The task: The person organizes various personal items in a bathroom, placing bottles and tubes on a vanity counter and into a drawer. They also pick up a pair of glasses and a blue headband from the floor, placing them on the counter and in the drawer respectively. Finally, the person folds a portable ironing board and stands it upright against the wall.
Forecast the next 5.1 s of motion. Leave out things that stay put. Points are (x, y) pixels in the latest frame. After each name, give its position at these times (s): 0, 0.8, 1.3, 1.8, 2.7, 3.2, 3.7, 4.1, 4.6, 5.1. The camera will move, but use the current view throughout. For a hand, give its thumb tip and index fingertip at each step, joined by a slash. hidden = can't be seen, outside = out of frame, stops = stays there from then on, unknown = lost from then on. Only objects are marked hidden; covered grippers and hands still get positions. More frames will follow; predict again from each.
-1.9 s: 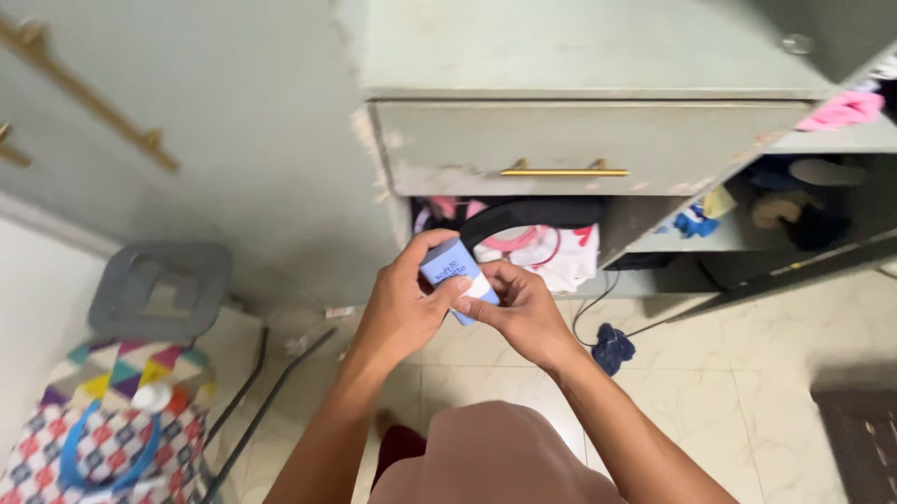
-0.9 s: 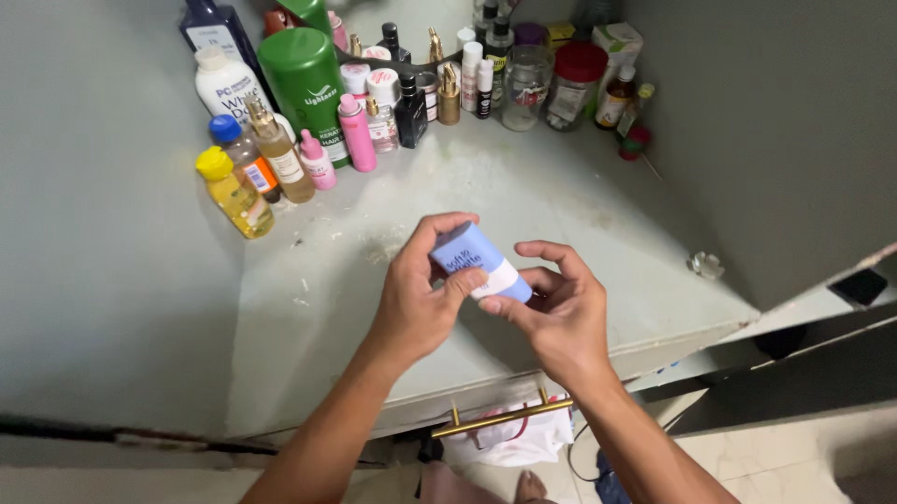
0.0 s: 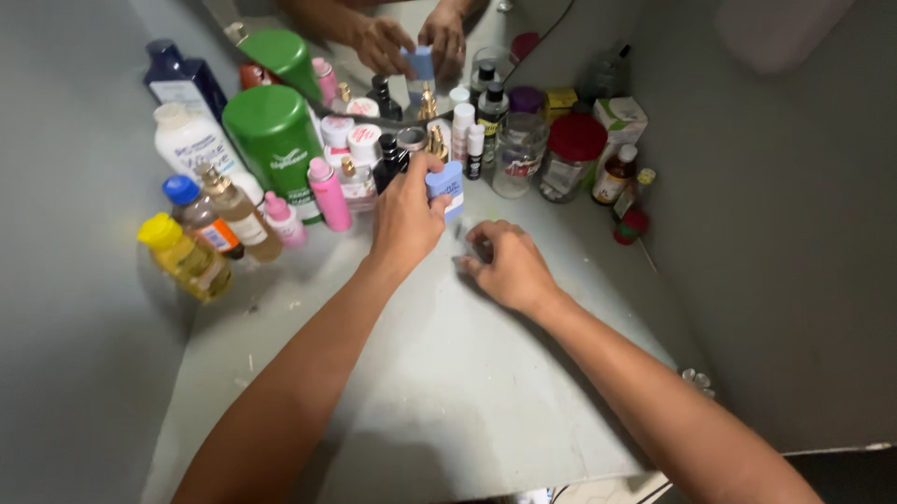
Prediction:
blue deodorant stick: (446, 189) (479, 157) (478, 152) (476, 172) (476, 172) (476, 172) (476, 172) (476, 172) hidden hidden
left hand: (447, 199)/(434, 168) (463, 157)/(473, 136) (464, 155)/(469, 129) (469, 215)/(478, 205) (520, 473)/(537, 443) outside outside outside outside outside
right hand: (462, 264)/(474, 243) (475, 246)/(477, 241) (476, 246)/(479, 241) (480, 258)/(483, 240) outside/(540, 475) outside (813, 444)/(824, 405) (846, 441)/(891, 400) outside outside

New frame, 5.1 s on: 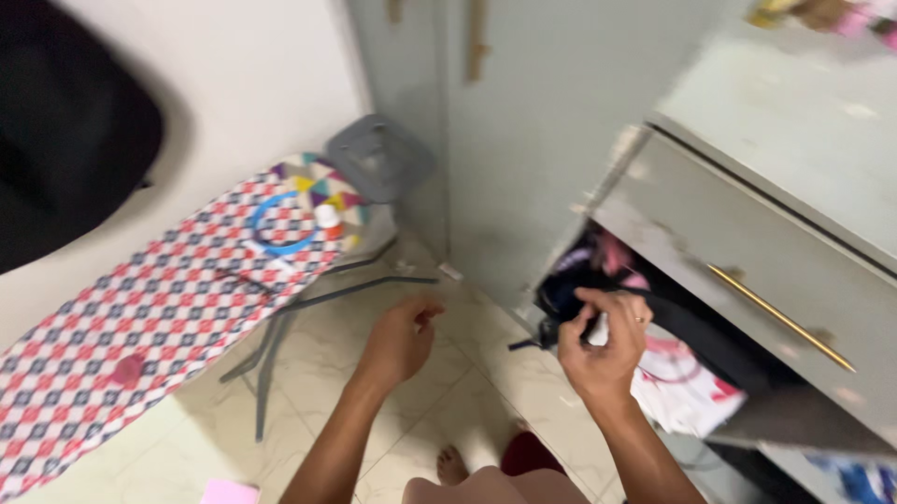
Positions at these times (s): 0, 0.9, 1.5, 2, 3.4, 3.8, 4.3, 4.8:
orange bottle with white cap: (329, 221) (329, 221) (329, 221) (346, 226) (444, 279) (625, 406) (800, 479) (835, 304)
slim white tube: (272, 258) (272, 258) (258, 259) (199, 246) (271, 226) (466, 285) (647, 314) (884, 173)
round pink compact: (129, 370) (129, 370) hidden hidden (313, 269) (476, 324) (600, 351) (721, 272)
grey drawer with gold handle: (778, 280) (778, 280) (778, 280) (778, 280) (778, 280) (778, 280) (778, 280) (828, 288)
left hand: (427, 324)/(439, 306) (251, 299)/(258, 286) (282, 276)/(296, 272) (217, 264)/(219, 251) (292, 258)/(289, 251) (472, 311)/(467, 304) (629, 342)/(625, 334) (831, 221)/(813, 218)
right hand: (583, 320)/(579, 295) (327, 268)/(325, 265) (318, 267)/(319, 257) (340, 264)/(360, 261) (436, 289)/(464, 278) (598, 401)/(638, 399) (743, 464)/(784, 460) (785, 327)/(822, 312)

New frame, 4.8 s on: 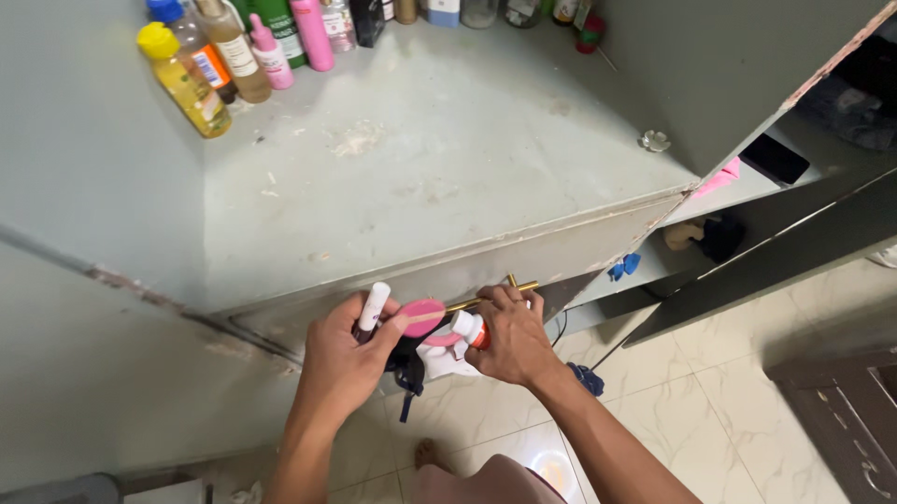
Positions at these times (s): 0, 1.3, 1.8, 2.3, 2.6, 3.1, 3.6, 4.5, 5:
orange bottle with white cap: (471, 329) (723, 273) (669, 160) (480, 89) (393, 69) outside outside stops
slim white tube: (373, 308) (519, 248) (499, 266) (416, 216) (348, 144) (319, 49) (299, 32) (304, 39) (304, 54)
round pink compact: (419, 318) (524, 286) (524, 286) hidden hidden hidden hidden hidden hidden
grey drawer with gold handle: (469, 280) (519, 334) (502, 310) (446, 253) stops
left hand: (400, 319)/(392, 318) (536, 260)/(519, 250) (515, 288)/(490, 232) (427, 232)/(446, 189) (365, 154)/(355, 133) (340, 57)/(330, 46) (304, 11)/(310, 28) (273, 31)/(269, 17) (290, 45)/(264, 20)
right hand: (472, 352)/(479, 313) (655, 340)/(631, 312) (611, 208)/(638, 176) (485, 150)/(501, 109) (413, 119)/(408, 88) (391, 27)/outside (375, 26)/(388, 7) (341, 73)/(338, 63) (307, 71)/(299, 73)

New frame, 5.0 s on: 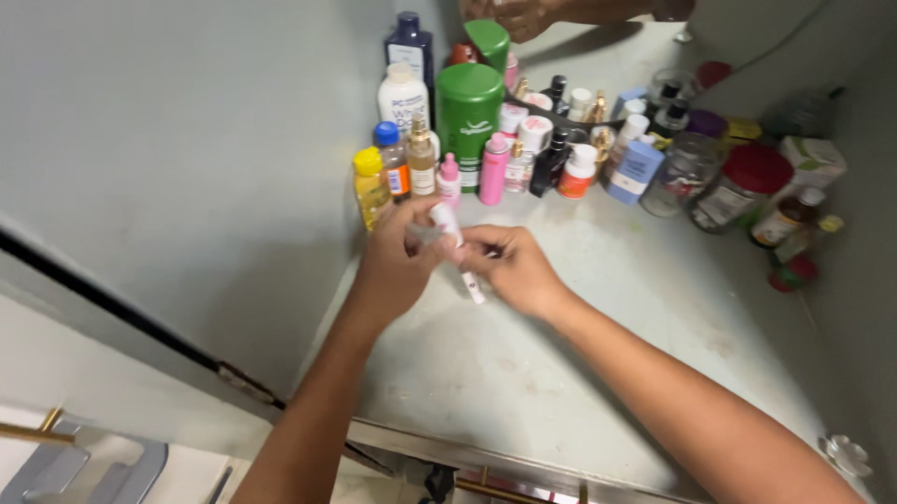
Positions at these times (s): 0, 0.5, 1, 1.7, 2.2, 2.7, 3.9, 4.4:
slim white tube: (458, 252) (464, 166) (398, 141) (368, 135) stops
left hand: (450, 240)/(439, 205) (407, 212)/(390, 166) (402, 217)/(389, 200) (397, 232)/(372, 173) (379, 293)/(380, 267) (228, 489)/(234, 470) outside outside
right hand: (455, 254)/(448, 247) (460, 177)/(469, 140) (402, 137)/(406, 126) (411, 136)/(406, 126) (414, 332)/(412, 333) outside outside outside

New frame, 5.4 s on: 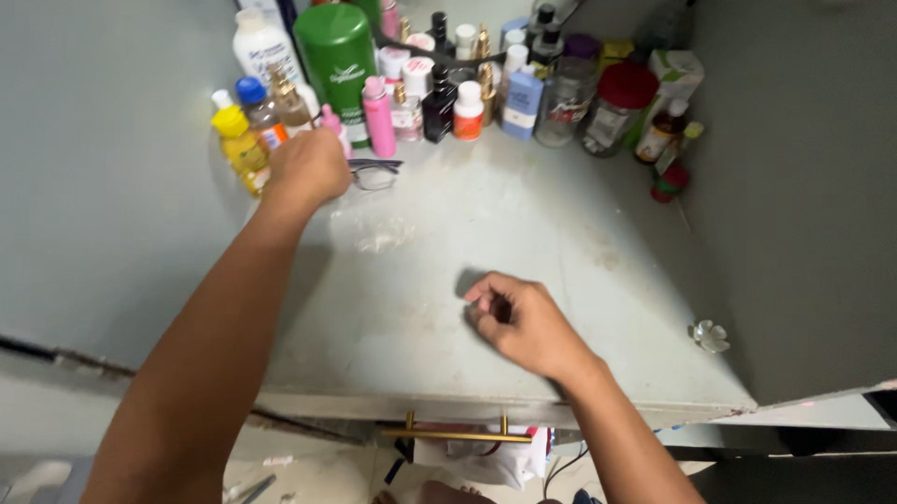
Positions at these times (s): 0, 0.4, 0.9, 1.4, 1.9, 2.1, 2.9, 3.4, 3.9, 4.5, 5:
dark-framed glasses: (362, 174) (365, 162) (371, 150) (413, 193) stops
left hand: (338, 168)/(329, 160) (348, 163)/(345, 158) (365, 145)/(361, 143) (479, 244)/(480, 246) (495, 359)/(463, 368) (498, 391)/(471, 398) (622, 455)/(636, 434) outside/(437, 503) outside outside outside
right hand: (476, 318)/(469, 304) (483, 309)/(479, 296) (481, 308)/(479, 296) (500, 336)/(500, 331) (497, 397)/(514, 404) (489, 434)/(506, 445) (691, 497)/(701, 499) outside outside outside outside

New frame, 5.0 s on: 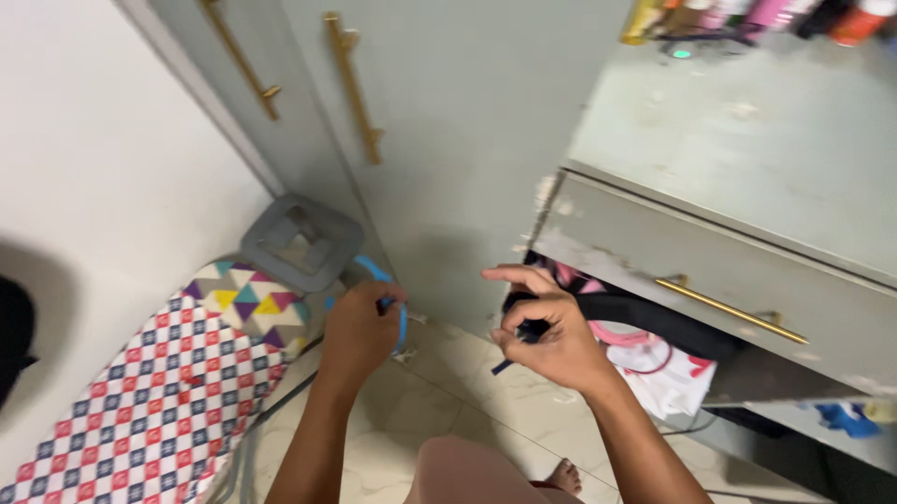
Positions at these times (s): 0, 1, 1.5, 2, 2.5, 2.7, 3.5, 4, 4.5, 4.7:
grey drawer with gold handle: (732, 273) (732, 273) (700, 257) (755, 343) (736, 396) (725, 394) (709, 279) (676, 278) stops
blue headband: (378, 291) outside outside outside (843, 272) (762, 277) hidden hidden hidden hidden
left hand: (395, 303)/(400, 294) (815, 242)/(822, 219) (706, 320)/(729, 280) (764, 327)/(807, 312) (761, 395)/(788, 386) (749, 392)/(776, 380) (692, 286)/(705, 255) (632, 335)/(638, 286) (345, 453)/(329, 425) (276, 502)/(259, 479)
right hand: (497, 339)/(506, 339) outside outside outside (753, 338)/(756, 333) (724, 357)/(704, 331) (809, 284)/(824, 291) (689, 303)/(697, 310) (424, 346)/(445, 355) (358, 380)/(358, 375)

